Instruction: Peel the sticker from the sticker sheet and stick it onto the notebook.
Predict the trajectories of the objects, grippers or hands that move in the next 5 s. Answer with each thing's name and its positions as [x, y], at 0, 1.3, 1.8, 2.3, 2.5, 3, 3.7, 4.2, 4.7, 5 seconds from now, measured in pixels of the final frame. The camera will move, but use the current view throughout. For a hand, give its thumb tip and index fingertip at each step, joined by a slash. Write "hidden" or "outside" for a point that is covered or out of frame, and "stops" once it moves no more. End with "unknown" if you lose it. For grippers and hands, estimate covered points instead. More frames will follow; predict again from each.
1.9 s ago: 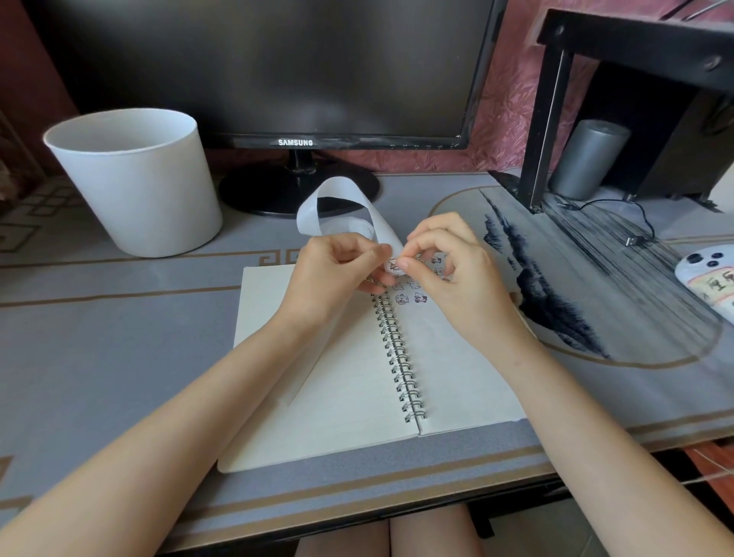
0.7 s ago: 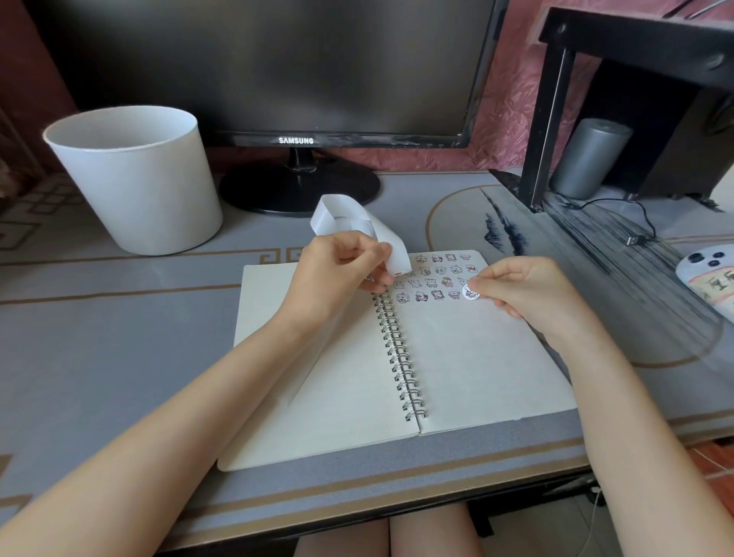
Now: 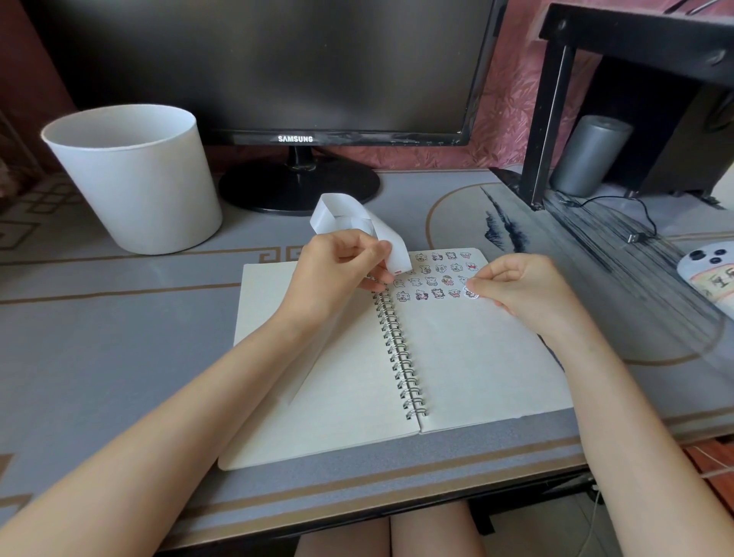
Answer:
round cartoon sticker with red mark: hidden hidden hidden hidden hidden [397, 254] [402, 260] [400, 265] [456, 255] [490, 282]
left hand: [383, 244]/[388, 265] [383, 243]/[387, 266] [384, 242]/[387, 264] [381, 236]/[386, 260] [382, 233]/[386, 259] [381, 222]/[397, 248] [391, 246]/[402, 254] [390, 246]/[398, 264] [379, 241]/[386, 262] [381, 242]/[389, 263]
right hand: [466, 285]/[471, 284] [467, 287]/[476, 275] [471, 290]/[474, 276] [436, 238]/[438, 236] [400, 256]/[403, 244] [406, 252]/[413, 236] [404, 253]/[406, 246] [404, 261]/[405, 261] [454, 249]/[458, 248] [489, 278]/[491, 278]

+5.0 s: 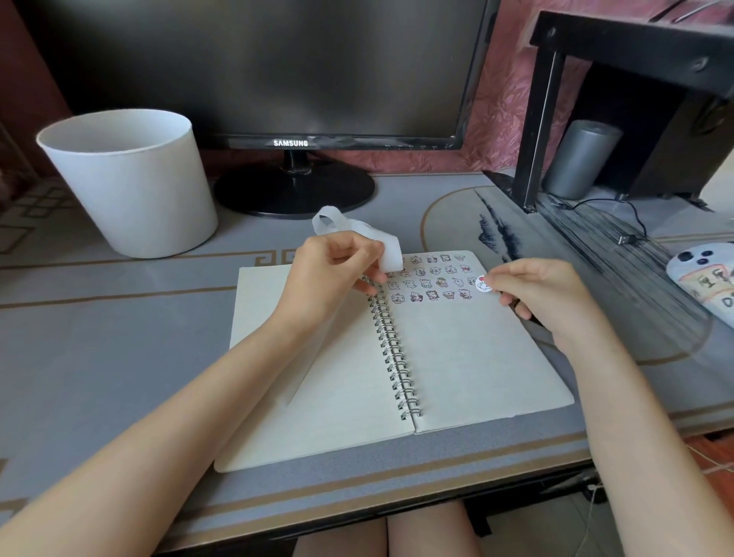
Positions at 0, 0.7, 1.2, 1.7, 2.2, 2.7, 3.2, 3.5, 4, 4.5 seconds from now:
left hand: [375, 245]/[383, 265] [374, 245]/[381, 264] [374, 244]/[381, 265] [374, 244]/[383, 265] [376, 244]/[384, 266] [375, 243]/[384, 265] [373, 240]/[382, 261] [368, 229]/[378, 249] [381, 242]/[387, 254] [382, 242]/[388, 252]
right hand: [483, 279]/[484, 279] [481, 286]/[481, 284] [480, 287]/[482, 285] [476, 288]/[482, 282] [475, 277]/[486, 274] [482, 289]/[486, 278] [448, 242]/[448, 241] [391, 256]/[397, 238] [396, 251]/[395, 241] [394, 252]/[396, 246]

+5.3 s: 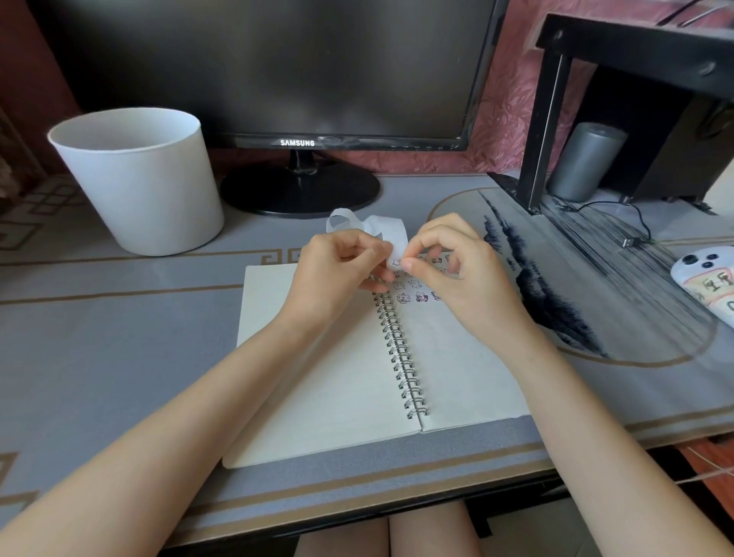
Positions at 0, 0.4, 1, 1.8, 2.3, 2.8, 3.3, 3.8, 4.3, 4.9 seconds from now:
round cartoon sticker: [397, 263] [410, 302] [410, 310] stops
left hand: [387, 245]/[392, 263] [381, 243]/[387, 262] [380, 243]/[387, 261] [382, 243]/[389, 262] [382, 243]/[388, 262] [381, 243]/[386, 261] [381, 241]/[387, 260] [371, 228]/[379, 244] [391, 241]/[395, 254] [387, 240]/[394, 261]
right hand: [402, 262]/[404, 261] [408, 290]/[410, 290] [405, 301]/[408, 300] [402, 303]/[407, 304] [403, 303]/[415, 293] [403, 299]/[415, 292] [412, 310]/[418, 294] [390, 256]/[400, 238] [400, 249]/[401, 243] [400, 256]/[403, 256]

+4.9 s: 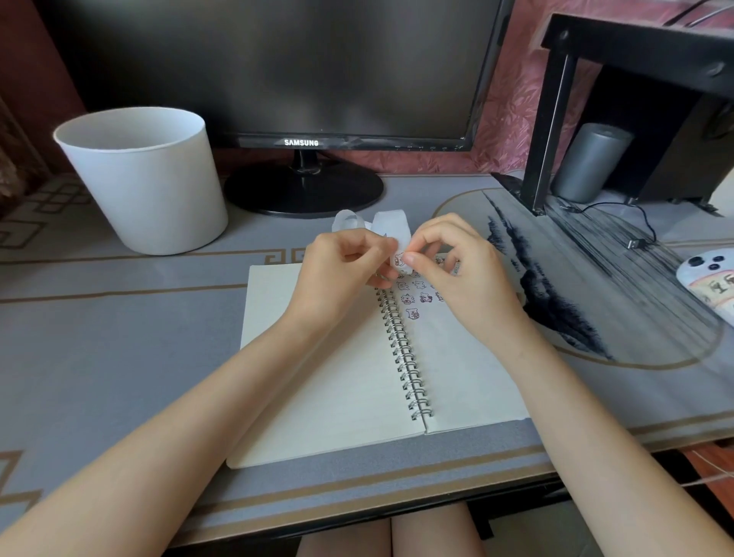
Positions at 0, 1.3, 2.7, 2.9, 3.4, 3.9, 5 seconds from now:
round cartoon sticker: [404, 263] [431, 310] stops
left hand: [391, 241]/[399, 261] [381, 238]/[388, 263] [384, 237]/[389, 262] [383, 238]/[390, 262] [382, 237]/[388, 262] [383, 226]/[392, 254] [397, 246]/[405, 257]
right hand: [404, 257]/[407, 257] [427, 303]/[432, 302] [418, 296]/[437, 289] [427, 298]/[438, 292] [435, 300]/[434, 291] [404, 254]/[417, 236] [409, 257]/[410, 252]

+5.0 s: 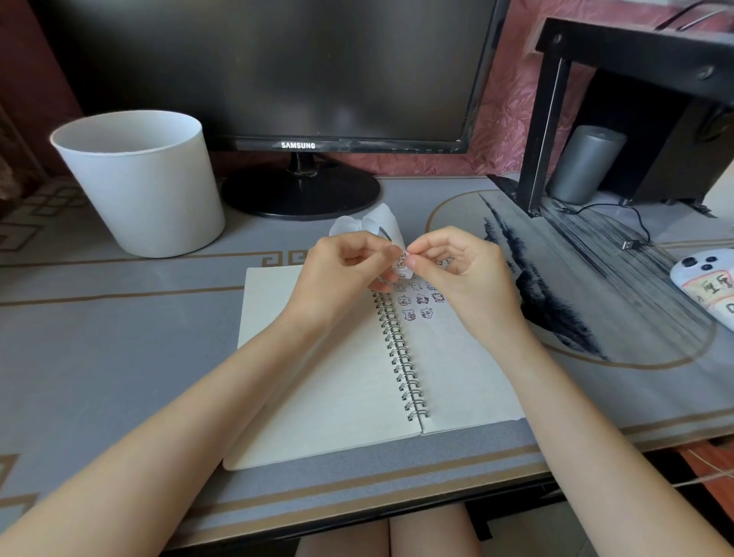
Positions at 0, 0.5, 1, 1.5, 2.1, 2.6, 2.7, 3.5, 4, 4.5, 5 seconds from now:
round cartoon sticker: [403, 265] [397, 273] [443, 309] stops
left hand: [393, 248]/[401, 259] [388, 249]/[390, 268] [384, 246]/[386, 268] [384, 246]/[386, 267] [383, 246]/[385, 267] [383, 246]/[384, 267] [382, 245]/[386, 266] [385, 245]/[388, 266] [384, 245]/[387, 266] [385, 244]/[387, 267] [381, 234]/[385, 261]
right hand: [405, 259]/[406, 254] [400, 272]/[402, 271] [439, 297]/[441, 298] [441, 299]/[446, 299] [438, 302]/[444, 303] [438, 305]/[449, 295] [445, 304]/[455, 293] [433, 300]/[451, 293] [438, 309]/[451, 295] [446, 298]/[450, 293] [400, 260]/[408, 246]

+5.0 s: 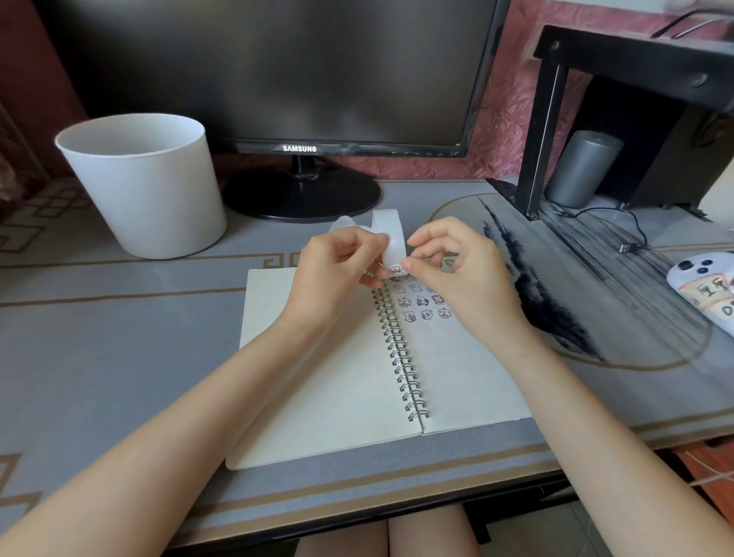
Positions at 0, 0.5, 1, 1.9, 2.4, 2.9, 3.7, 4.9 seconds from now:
round cartoon sticker with red mark: [396, 269] [403, 259] [404, 268] [446, 278] [464, 309] stops
left hand: [382, 237]/[386, 263] [391, 249]/[397, 259] [396, 252]/[402, 259] [388, 248]/[392, 267] stops
right hand: [401, 262]/[409, 248] [410, 256]/[409, 249] [407, 260]/[408, 254] [447, 272]/[447, 272] [461, 299]/[463, 300] [457, 303]/[462, 301] [455, 305]/[467, 297] [453, 310]/[466, 294]

